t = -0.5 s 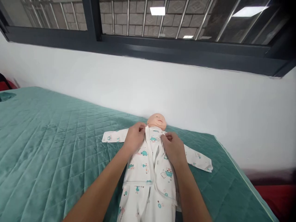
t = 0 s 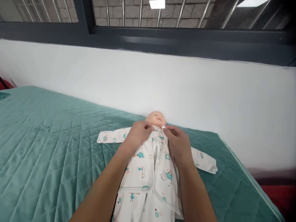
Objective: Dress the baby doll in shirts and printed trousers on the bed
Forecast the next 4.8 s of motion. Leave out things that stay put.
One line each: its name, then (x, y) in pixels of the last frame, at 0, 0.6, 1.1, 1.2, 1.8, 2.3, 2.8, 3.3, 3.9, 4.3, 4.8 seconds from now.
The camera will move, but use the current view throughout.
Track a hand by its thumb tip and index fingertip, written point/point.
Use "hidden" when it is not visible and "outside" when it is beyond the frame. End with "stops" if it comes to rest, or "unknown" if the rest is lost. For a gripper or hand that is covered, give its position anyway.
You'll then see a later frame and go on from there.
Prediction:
left hand: (152, 128)/(153, 132) (155, 126)/(156, 128) (153, 130)/(155, 129) (153, 129)/(155, 128) (154, 132)/(157, 126) (151, 130)/(160, 130) (152, 129)/(159, 130) (148, 131)/(151, 130) (154, 142)/(154, 144) (157, 149)/(156, 148) (154, 148)/(153, 147)
right hand: (163, 129)/(162, 129) (159, 131)/(157, 128) (155, 132)/(155, 129) (154, 133)/(155, 130) (152, 137)/(155, 127) (156, 134)/(158, 126) (160, 134)/(157, 130) (164, 144)/(162, 141) (159, 147)/(158, 148) (157, 148)/(157, 147) (156, 146)/(156, 144)

